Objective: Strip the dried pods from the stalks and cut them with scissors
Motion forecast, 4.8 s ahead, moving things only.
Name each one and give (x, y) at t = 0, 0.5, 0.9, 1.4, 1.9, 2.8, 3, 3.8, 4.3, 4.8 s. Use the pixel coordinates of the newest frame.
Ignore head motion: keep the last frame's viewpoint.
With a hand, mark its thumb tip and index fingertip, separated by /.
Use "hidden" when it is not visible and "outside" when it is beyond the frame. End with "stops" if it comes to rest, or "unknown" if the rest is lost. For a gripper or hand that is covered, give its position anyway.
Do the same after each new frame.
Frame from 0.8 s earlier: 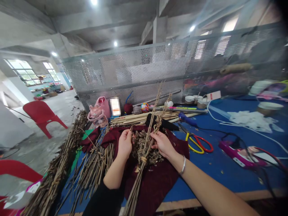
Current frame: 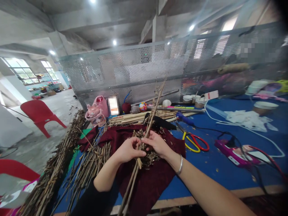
tied bundle of thin dried stalks: (143, 147) (142, 147) (143, 147) (143, 148) (145, 148) (144, 146) (144, 146) (142, 145) (138, 146) (137, 146)
left hand: (147, 155)/(141, 146) (141, 142)/(139, 142) (138, 148)/(141, 144) (145, 146)/(145, 148) (137, 139)/(135, 131) (146, 123)/(147, 126) (144, 125)/(145, 126) (148, 138)/(145, 136) (143, 137)/(139, 140) (144, 138)/(138, 141)
right hand: (142, 138)/(144, 135) (143, 136)/(146, 133) (143, 136)/(146, 133) (143, 137)/(145, 133) (143, 137)/(146, 132) (144, 140)/(146, 133) (143, 139)/(145, 133) (149, 129)/(150, 137) (156, 123)/(153, 123) (144, 123)/(148, 127)

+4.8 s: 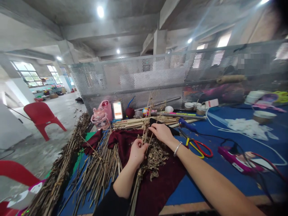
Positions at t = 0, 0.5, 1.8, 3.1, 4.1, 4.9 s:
tied bundle of thin dried stalks: (142, 150) (143, 150) (146, 149) (147, 152) (115, 155) (58, 160)
left hand: (149, 143)/(143, 145) (149, 143)/(143, 146) (146, 149)/(148, 148) (153, 147)/(149, 147) (121, 132)/(119, 134) (65, 127)/(65, 130)

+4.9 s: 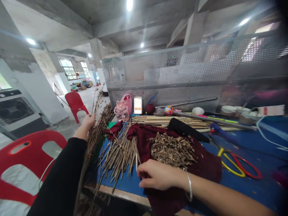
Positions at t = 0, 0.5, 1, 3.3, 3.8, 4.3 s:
tied bundle of thin dried stalks: (90, 138) (94, 149) (101, 154) (93, 152) (89, 150) (85, 148)
left hand: (95, 113)/(95, 115) (100, 133)/(99, 132) (97, 124)/(99, 130) (99, 136)/(97, 137) unknown
right hand: (141, 186)/(140, 181) (122, 173)/(122, 171) (123, 173)/(123, 171) (137, 173)/(136, 173) (113, 159)/(114, 158) (134, 169)/(133, 167)

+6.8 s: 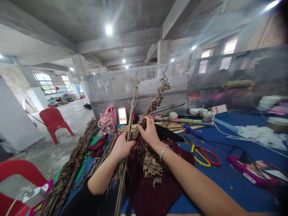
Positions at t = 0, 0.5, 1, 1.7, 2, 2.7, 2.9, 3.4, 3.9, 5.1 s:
left hand: (136, 142)/(135, 132) (138, 144)/(138, 136) (136, 144)/(136, 137) (136, 144)/(136, 138) stops
right hand: (139, 124)/(143, 118) (146, 125)/(146, 125) (143, 145)/(141, 146) (144, 152)/(147, 155) (154, 117)/(159, 114) (155, 112)/(159, 106) (156, 114)/(157, 114) (152, 147)/(150, 146) (156, 186)/(152, 187) (159, 121)/(159, 125)

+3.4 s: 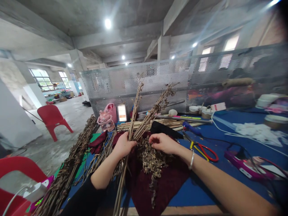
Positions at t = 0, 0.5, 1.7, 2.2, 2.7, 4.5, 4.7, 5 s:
right hand: (152, 144)/(150, 143) (155, 181)/(152, 182) (159, 118)/(159, 123) (158, 113)/(161, 108) (159, 113)/(159, 116) (156, 112)/(160, 108) (155, 109)/(154, 112) (147, 131)/(147, 132)

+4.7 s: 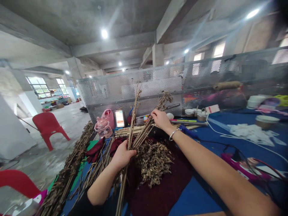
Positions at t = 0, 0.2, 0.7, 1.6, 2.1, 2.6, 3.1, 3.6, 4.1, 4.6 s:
tied bundle of thin dried stalks: (129, 147) (127, 146) (130, 148) (125, 151) (126, 152) (126, 151) (129, 150) (127, 147) stops
bundle of dried stalks with dense pods: (142, 136) (139, 135) (143, 139) (137, 140) (140, 140) (139, 140) (141, 135) (142, 138) (138, 139) (141, 140)
left hand: (136, 152)/(136, 143) (134, 151)/(134, 142) (136, 155)/(137, 146) (131, 156)/(131, 147) (132, 158)/(133, 148) (132, 156)/(132, 149) (136, 157)/(132, 146) (133, 153)/(132, 151) (131, 153)/(130, 150) (132, 154)/(131, 152)
right hand: (151, 114)/(150, 117) (144, 136)/(144, 137) (168, 92)/(168, 95) (165, 114)/(164, 116) (157, 113)/(158, 111) (151, 126)/(154, 130) (147, 125)/(150, 124) (164, 113)/(161, 117) (145, 137)/(149, 141) (159, 108)/(163, 106)

